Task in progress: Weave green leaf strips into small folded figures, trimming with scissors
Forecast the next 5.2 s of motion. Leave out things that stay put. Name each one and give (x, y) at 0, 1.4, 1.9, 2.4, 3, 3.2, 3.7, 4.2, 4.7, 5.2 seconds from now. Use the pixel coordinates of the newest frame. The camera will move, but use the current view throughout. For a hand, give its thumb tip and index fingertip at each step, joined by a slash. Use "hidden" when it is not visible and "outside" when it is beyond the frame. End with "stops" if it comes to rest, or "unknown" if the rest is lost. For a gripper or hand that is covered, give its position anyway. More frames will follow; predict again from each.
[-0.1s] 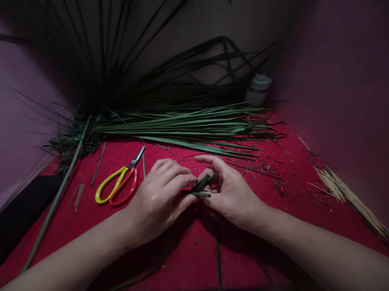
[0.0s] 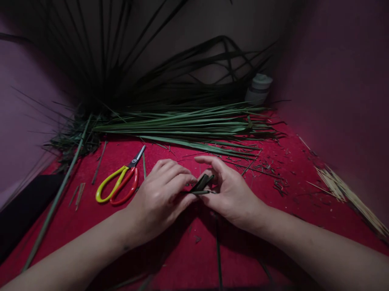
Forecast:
folded green leaf figure: (197, 188) (196, 186) (194, 194) (193, 191) (190, 195) (194, 187) (195, 180) (200, 176) stops
left hand: (194, 194)/(197, 185) (194, 187)/(195, 191) (198, 193)/(195, 199) (198, 190)/(196, 193) (196, 187)/(188, 192) (186, 168)/(188, 165) (199, 186)/(197, 190) (195, 180)/(200, 188) (195, 181)/(197, 195) (200, 188)/(198, 191)
right hand: (198, 194)/(193, 162) (198, 192)/(196, 192) (201, 199)/(199, 203) (196, 199)/(195, 202) (190, 204)/(193, 206) (197, 186)/(201, 191) (197, 184)/(200, 185) (201, 177)/(197, 187) (200, 179)/(197, 184) (201, 174)/(206, 177)

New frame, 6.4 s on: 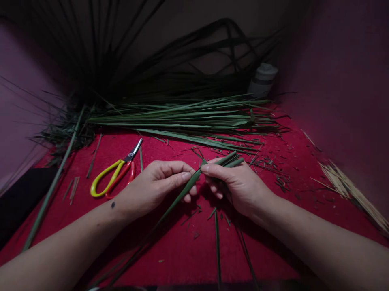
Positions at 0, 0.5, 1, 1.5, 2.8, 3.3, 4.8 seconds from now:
left hand: (194, 175)/(198, 185) (195, 182)/(200, 182) (198, 186)/(204, 184) (199, 180)/(196, 190) (194, 179)/(194, 184) (195, 174)/(197, 181) (197, 176)/(195, 172)
right hand: (203, 165)/(211, 178) (202, 167)/(210, 178) (201, 170)/(208, 178) (198, 173)/(203, 178) (200, 168)/(204, 172) (198, 172)/(197, 171) (202, 170)/(205, 178)

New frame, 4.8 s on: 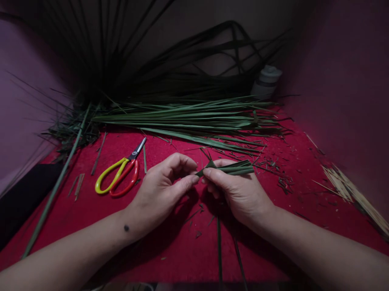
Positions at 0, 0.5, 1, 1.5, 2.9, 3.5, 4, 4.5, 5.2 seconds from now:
folded green leaf figure: (209, 167) (215, 160) (214, 162) (213, 162) (212, 163) (212, 164) (211, 164) (211, 164) (214, 160)
thin pale stick: hidden hidden hidden (177, 169) (164, 167) (167, 173) (176, 180) (184, 177) (201, 171)
left hand: (201, 176)/(198, 172) (203, 188)/(194, 195) (180, 179)/(181, 180) (174, 165)/(172, 170) (178, 148)/(174, 155) (176, 150)/(173, 154) (170, 154)/(169, 157) (177, 180)/(173, 187) (196, 177)/(197, 182)
right hand: (205, 169)/(208, 178) (213, 160)/(217, 166) (211, 166)/(217, 169) (211, 166)/(214, 172) (209, 168)/(214, 173) (209, 169)/(213, 173) (208, 168)/(212, 172) (208, 169)/(213, 173) (212, 162)/(214, 168)

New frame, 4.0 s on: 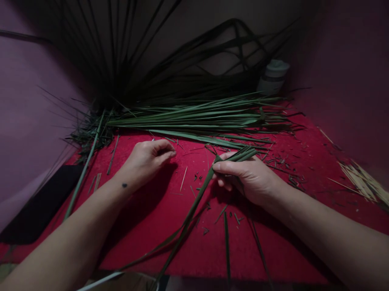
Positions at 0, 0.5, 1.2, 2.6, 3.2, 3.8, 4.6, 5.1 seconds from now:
folded green leaf figure: (216, 162) (216, 161) (219, 158) (238, 138) (236, 142) (235, 143) (233, 146) (233, 146)
thin pale stick: (183, 179) (190, 175) (205, 168) (226, 140) hidden hidden hidden hidden
left hand: (176, 154)/(176, 157) (184, 178)/(180, 185) (201, 174)/(202, 179) (224, 149)/(227, 149) (222, 151)/(226, 150) (222, 152)/(226, 152) (229, 149)/(227, 158) (229, 150)/(225, 157)
right hand: (213, 165)/(217, 170) (213, 167)/(219, 171) (216, 159)/(219, 166) (236, 139)/(234, 145) (235, 143)/(239, 143) (232, 144)/(232, 146) (234, 154)/(228, 151) (235, 154)/(229, 151)

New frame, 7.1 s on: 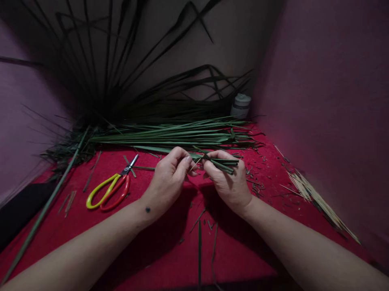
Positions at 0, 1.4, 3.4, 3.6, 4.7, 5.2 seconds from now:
folded green leaf figure: (207, 157) (222, 144) (225, 138) stops
red and yellow scissors: (115, 184) (115, 184) hidden (177, 203) (176, 190) (165, 187)
thin pale stick: (196, 164) (104, 156) hidden hidden hidden hidden
left hand: (194, 156)/(193, 164) (109, 161)/(108, 164) unknown
right hand: (205, 162)/(202, 161) (218, 145)/(223, 146) (222, 140)/(223, 142) stops

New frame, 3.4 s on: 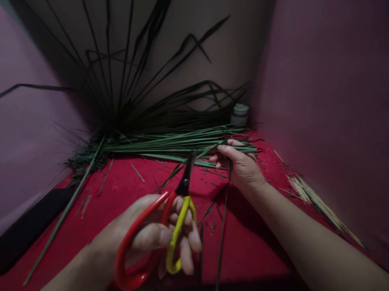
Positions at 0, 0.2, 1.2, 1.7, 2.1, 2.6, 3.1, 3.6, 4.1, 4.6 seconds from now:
folded green leaf figure: (222, 145) (222, 144) (222, 145) (222, 144) (226, 143) (222, 151) (216, 152) (213, 152) (197, 173) (194, 176)
red and yellow scissors: hidden (180, 198) (180, 189) (170, 187) (131, 174) (134, 179) (130, 179) stops
thin pale stick: hidden hidden hidden hidden (154, 205) (154, 205) (164, 190) (176, 185) (189, 178) (184, 188)
right hand: (220, 146)/(221, 148) (220, 146)/(219, 148) (219, 147)/(219, 150) (220, 146)/(219, 149) (221, 145)/(223, 147) (220, 150)/(222, 150) (214, 155)/(217, 155) (211, 156)/(217, 155) (196, 177)/(197, 179) (193, 181)/(195, 183)

